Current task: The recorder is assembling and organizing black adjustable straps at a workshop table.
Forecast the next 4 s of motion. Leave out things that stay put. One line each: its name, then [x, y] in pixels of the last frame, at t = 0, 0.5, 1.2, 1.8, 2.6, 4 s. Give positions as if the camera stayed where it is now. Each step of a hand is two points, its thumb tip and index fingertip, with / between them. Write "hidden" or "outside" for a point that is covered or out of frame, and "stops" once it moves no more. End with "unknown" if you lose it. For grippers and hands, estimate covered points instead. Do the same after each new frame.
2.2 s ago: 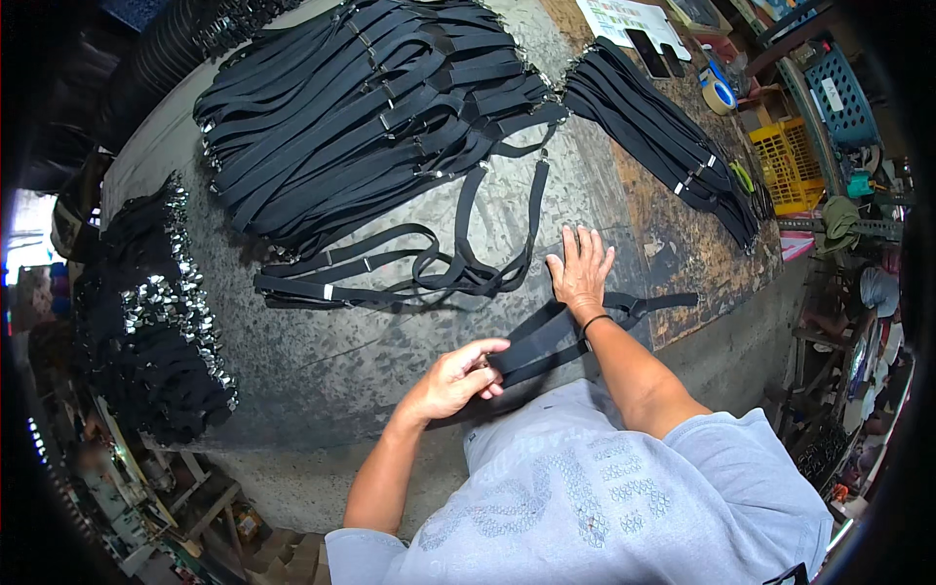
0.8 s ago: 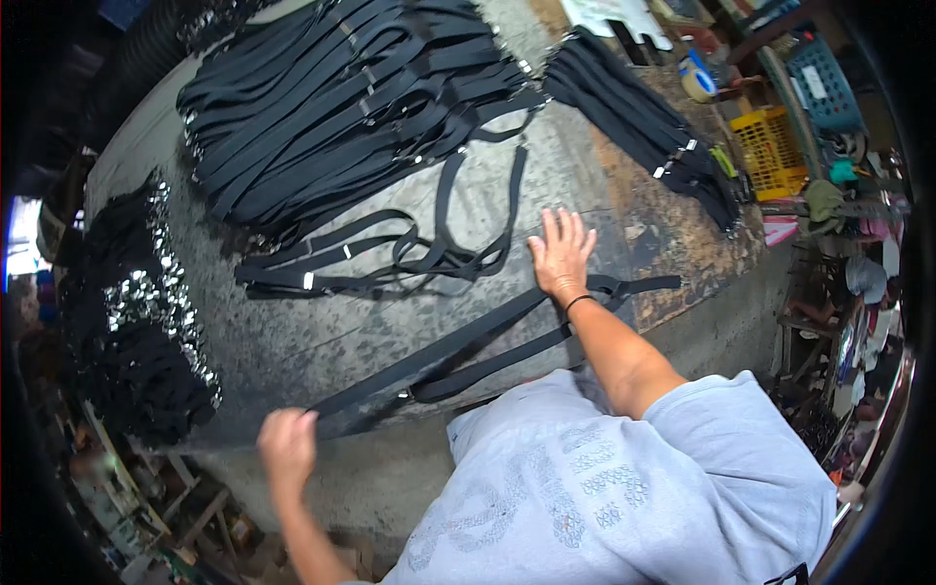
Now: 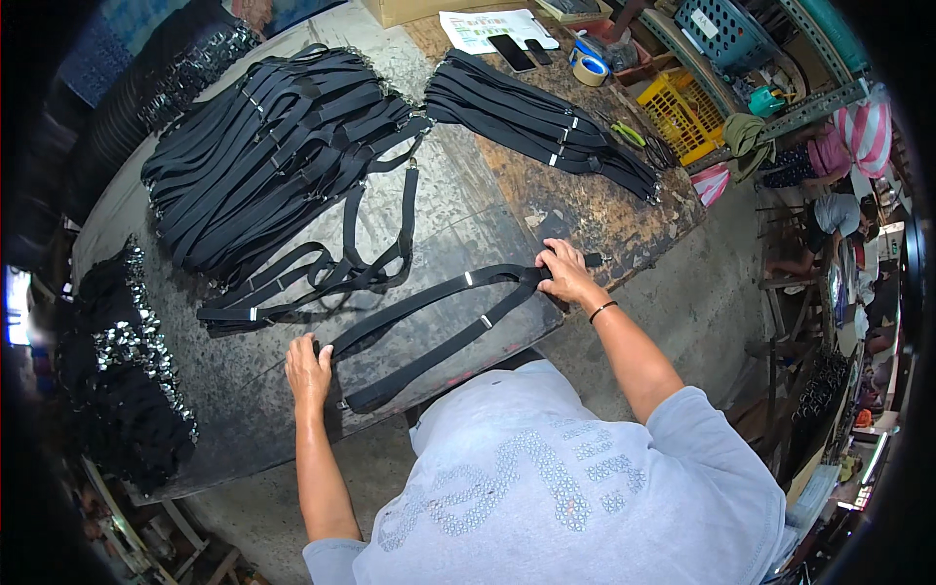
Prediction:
black Y-shaped suspender strap: [453, 304] [461, 275] outside [623, 172] [665, 181] [534, 136]
left hand: [327, 348]/[311, 335] [442, 253]/[423, 216] unknown
right hand: [542, 286]/[541, 263] [511, 231]/[481, 210] unknown

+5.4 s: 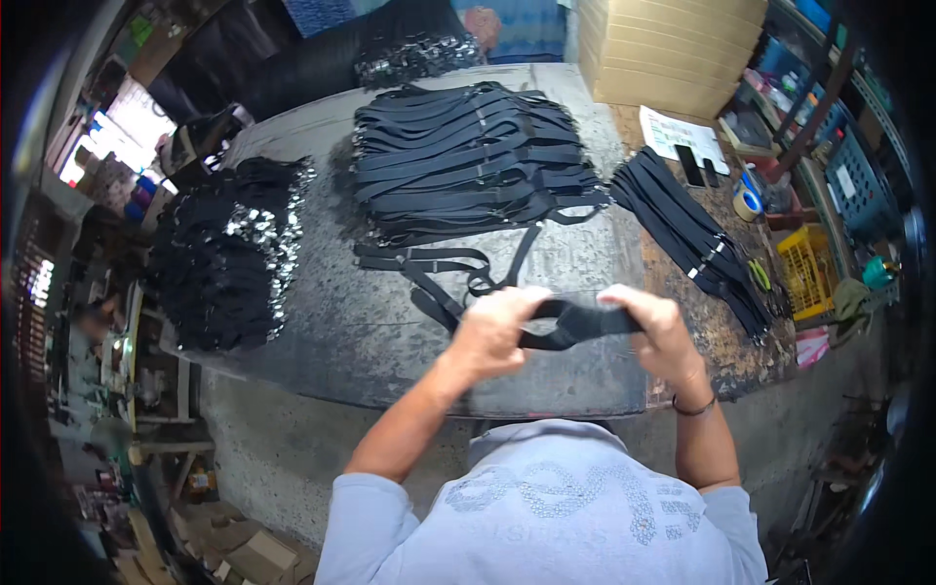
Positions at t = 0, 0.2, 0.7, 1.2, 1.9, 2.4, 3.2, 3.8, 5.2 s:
black Y-shaped suspender strap: [519, 322] [536, 292] [533, 345] [562, 361] [558, 364] [561, 361] [562, 353] [564, 353] [550, 343]
left hand: [525, 338]/[544, 294] [403, 316]/[408, 293] [425, 370]/[410, 348] [461, 357]/[451, 352] [499, 391]/[496, 378] [506, 387]/[499, 379] [497, 377]/[484, 376] [476, 370]/[464, 371] [560, 381]/[560, 364]
right hand: [638, 317]/[612, 289] [684, 297]/[669, 276] [648, 348]/[664, 344] [669, 354]/[679, 340] [517, 382]/[520, 373] [518, 384]/[522, 374] [544, 387]/[544, 371] [600, 379]/[601, 364] [575, 372]/[586, 354]

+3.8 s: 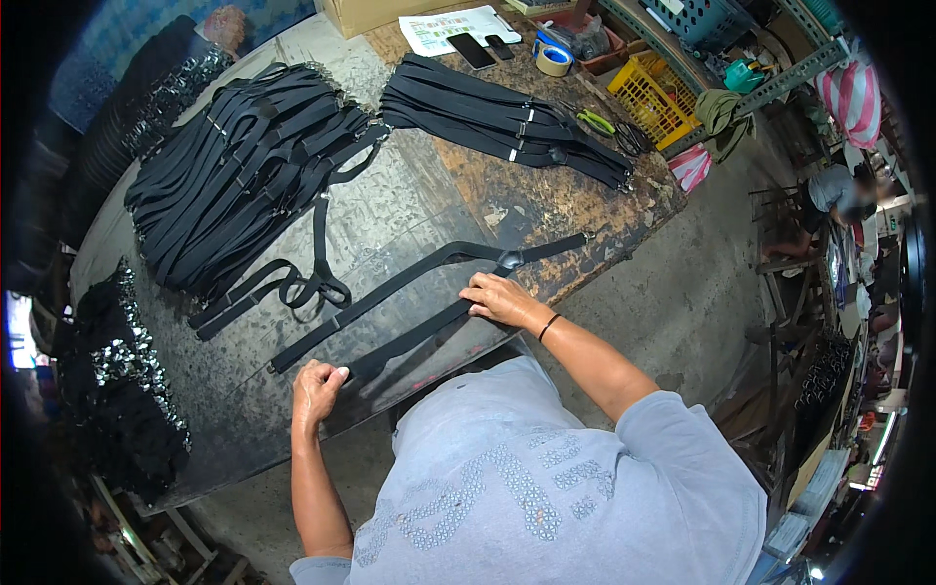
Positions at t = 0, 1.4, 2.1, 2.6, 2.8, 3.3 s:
black Y-shaped suspender strap: [431, 295] [437, 285] [452, 270] [447, 275] [441, 281] [427, 290]
left hand: [343, 372]/[336, 378] [434, 332]/[425, 315] [395, 346]/[389, 318] [370, 356]/[375, 345] [336, 322]/[349, 349] [300, 405]/[303, 383]
right hand: [473, 309]/[464, 295] [445, 314]/[446, 291] [430, 300]/[433, 285] [431, 304]/[430, 290] [435, 294]/[435, 286] [449, 310]/[450, 286]

